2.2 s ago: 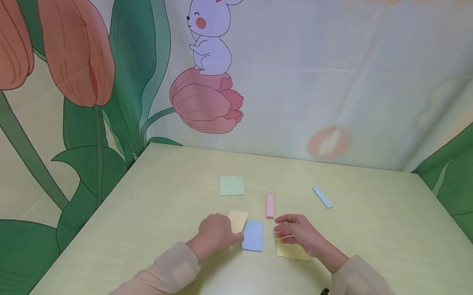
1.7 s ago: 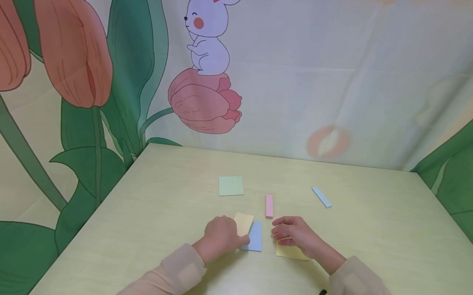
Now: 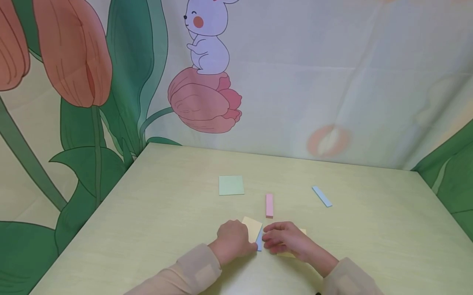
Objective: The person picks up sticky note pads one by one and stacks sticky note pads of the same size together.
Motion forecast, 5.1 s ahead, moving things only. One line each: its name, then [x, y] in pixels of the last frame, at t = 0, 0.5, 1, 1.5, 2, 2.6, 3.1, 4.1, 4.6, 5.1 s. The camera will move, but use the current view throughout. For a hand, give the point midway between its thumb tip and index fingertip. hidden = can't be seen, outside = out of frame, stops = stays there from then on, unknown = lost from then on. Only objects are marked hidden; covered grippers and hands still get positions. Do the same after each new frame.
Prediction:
left hand: [242, 235] [233, 232] [234, 233] [236, 227] [237, 214] [238, 222] [239, 223] [240, 231] [240, 230] [236, 234]
right hand: [256, 224] [257, 225] [255, 228] [256, 228] [254, 216] [253, 214] [252, 215] [254, 222] [253, 225] [253, 231]

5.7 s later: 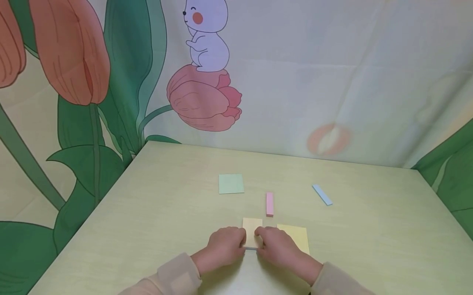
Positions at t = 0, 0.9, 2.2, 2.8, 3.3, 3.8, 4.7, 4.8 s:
left hand: [236, 237] [243, 208] [246, 211] [241, 209] [234, 210] [233, 213] [234, 219] [234, 219]
right hand: [250, 231] [250, 233] [250, 231] [251, 231] [258, 224] [267, 223] [276, 225] [277, 225]

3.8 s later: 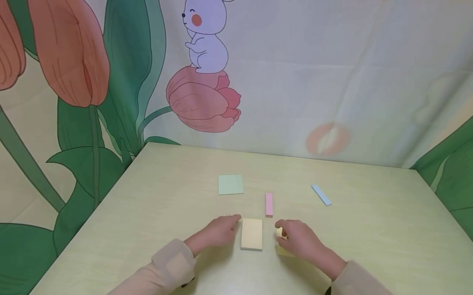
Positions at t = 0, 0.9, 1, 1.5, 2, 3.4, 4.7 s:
left hand: [232, 214] [233, 219] [233, 220] [234, 221] [238, 215] [277, 207] [290, 204]
right hand: [267, 223] [276, 225] [276, 225] [277, 226] [279, 223] [294, 204] [309, 188]

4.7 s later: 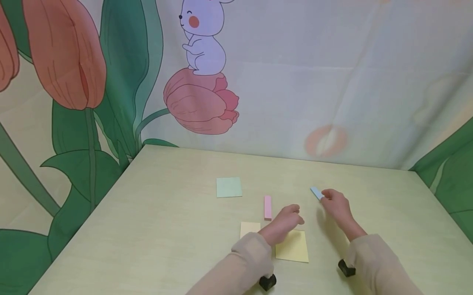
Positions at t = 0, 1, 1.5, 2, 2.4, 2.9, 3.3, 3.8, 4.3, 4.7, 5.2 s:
narrow light blue sticky note pad: [319, 196] [318, 197] [316, 198] [313, 198] [312, 198] [312, 198] [310, 200] [309, 205] [308, 208] stops
right hand: [308, 190] [306, 190] [304, 192] [301, 193] [301, 192] [301, 193] [302, 195] [300, 199] [299, 202] [298, 203] [298, 208]

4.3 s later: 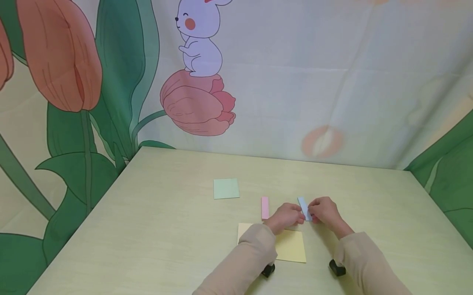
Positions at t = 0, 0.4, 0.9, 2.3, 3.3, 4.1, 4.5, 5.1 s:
narrow light blue sticky note pad: [305, 208] [304, 209] [304, 210] [304, 210] [296, 204] [283, 204] [276, 204] [270, 204]
left hand: [291, 206] [289, 206] [283, 204] [260, 187] [249, 195] [248, 197] stops
right hand: [296, 202] [295, 204] [295, 209] [295, 211] [287, 207] [275, 207] [269, 206] [262, 206]

